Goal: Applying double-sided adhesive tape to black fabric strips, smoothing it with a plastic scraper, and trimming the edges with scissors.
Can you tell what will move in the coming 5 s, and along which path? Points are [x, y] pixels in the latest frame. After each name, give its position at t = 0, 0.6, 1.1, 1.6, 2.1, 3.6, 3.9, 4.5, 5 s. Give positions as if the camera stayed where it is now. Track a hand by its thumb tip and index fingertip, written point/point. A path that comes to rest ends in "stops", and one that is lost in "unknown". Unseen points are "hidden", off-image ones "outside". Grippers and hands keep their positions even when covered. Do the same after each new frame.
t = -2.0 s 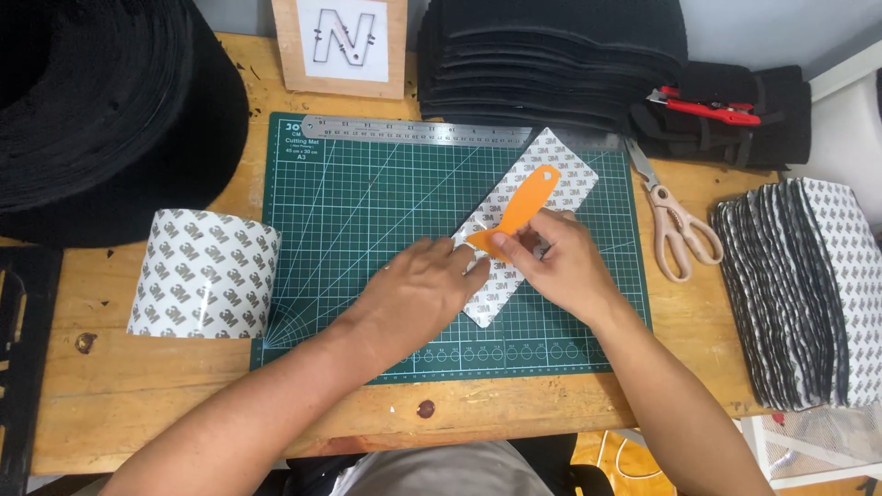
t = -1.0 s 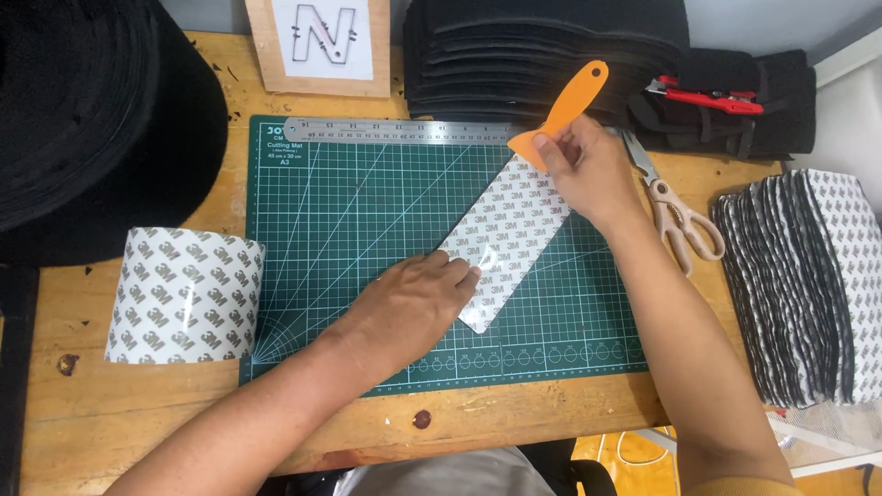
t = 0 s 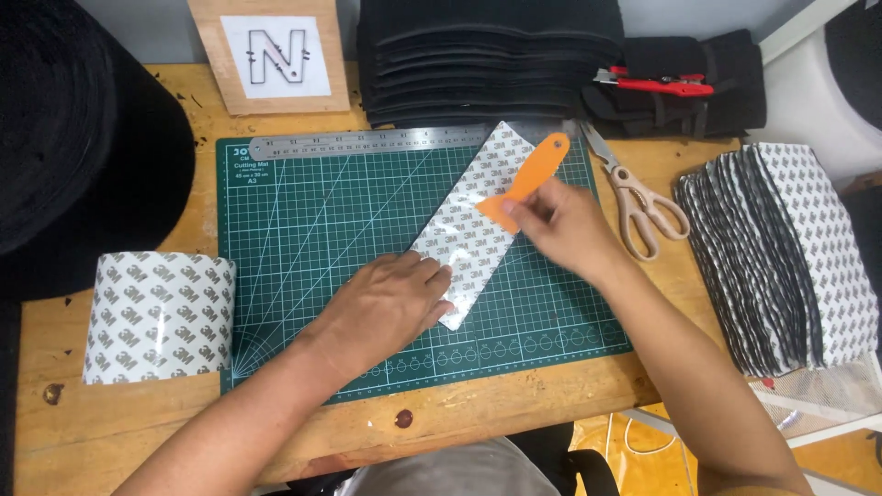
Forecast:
orange plastic scraper: [529, 180] [609, 114] [518, 202] [471, 306] [464, 391] [497, 343] [509, 230] [537, 120] [459, 129]
fabric strip covered with white 3M tape: [473, 225] [469, 222] [454, 257] [451, 254] [453, 250] [453, 256] stops
left hand: [443, 306]/[442, 288] [453, 312]/[442, 286] [413, 266]/[437, 237] [415, 259]/[434, 236] [403, 262]/[442, 234] [415, 265]/[434, 244] [412, 266]/[435, 244] stops
right hand: [511, 212]/[520, 216] [581, 131]/[591, 136] [496, 204]/[491, 192] [480, 296]/[460, 284] [461, 378]/[438, 368] [474, 365]/[461, 353] [485, 253]/[492, 259] [508, 147]/[515, 151] [447, 160]/[458, 161]

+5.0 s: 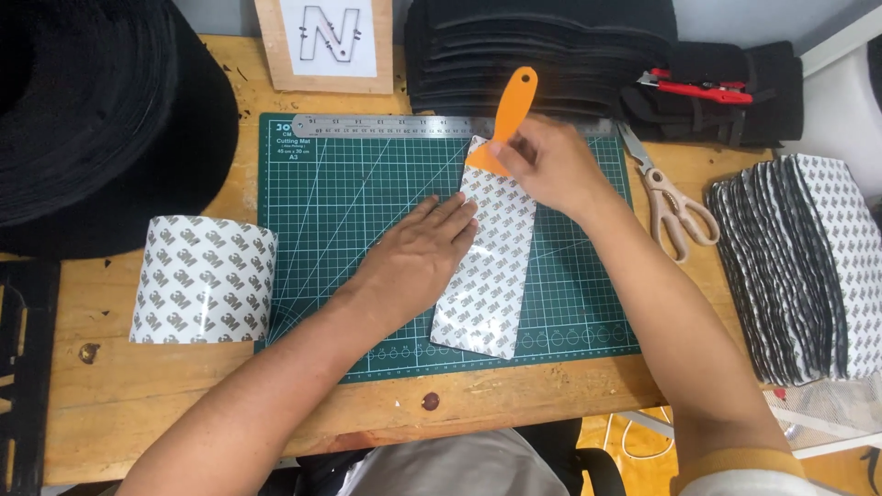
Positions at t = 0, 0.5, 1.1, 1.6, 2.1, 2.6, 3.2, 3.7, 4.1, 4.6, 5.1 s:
orange plastic scraper: [507, 120] [506, 114] [499, 253] [493, 260] [495, 230] [499, 198] [496, 169] [483, 245] [478, 219] [477, 190] [485, 172]
left hand: [445, 251]/[471, 232] [446, 249]/[471, 232] [482, 270]/[475, 235] [468, 272]/[466, 246] [495, 299]/[465, 245] stops
right hand: [493, 149]/[502, 151] [497, 127]/[504, 118] [507, 247]/[497, 239] [515, 265]/[492, 239] [521, 232]/[493, 216] [528, 203]/[496, 187] [524, 178]/[494, 163] [503, 243]/[475, 224] [505, 222]/[471, 199] [508, 198]/[474, 171] [515, 184]/[476, 153]

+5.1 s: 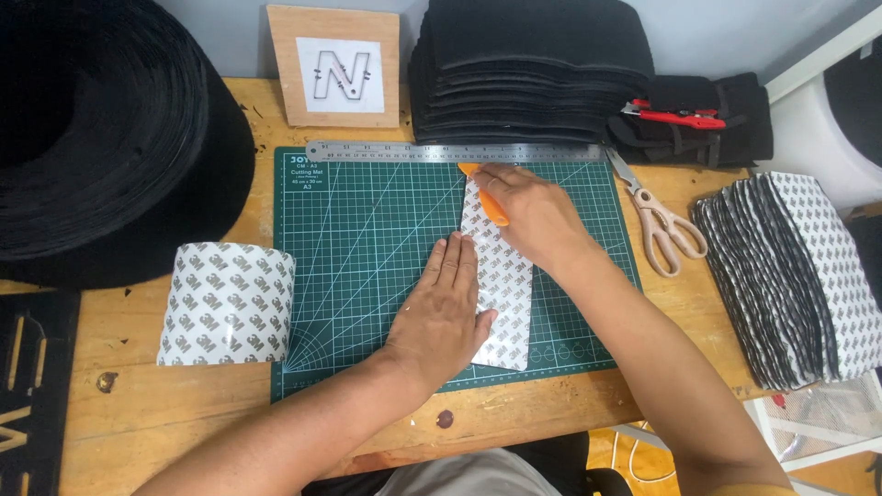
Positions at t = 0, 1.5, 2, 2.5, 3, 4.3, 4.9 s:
orange plastic scraper: [485, 197] [531, 203] [499, 271] [501, 301] [503, 348] [478, 322] [490, 396]
fabric strip covered with white 3M tape: [498, 266] [496, 264] [497, 263] [493, 267] [495, 268] [476, 268] [481, 269]
left hand: [496, 315]/[469, 259] [496, 315]/[469, 261] [498, 315]/[470, 261] [461, 280]/[466, 264] [448, 278]/[466, 262] [436, 271]/[458, 254] [471, 292]/[458, 250]
right hand: [514, 207]/[477, 180] [549, 210]/[525, 180] [524, 282]/[493, 250] [527, 311]/[491, 276] [526, 357]/[490, 321] [499, 322]/[457, 298] [521, 396]/[467, 363]

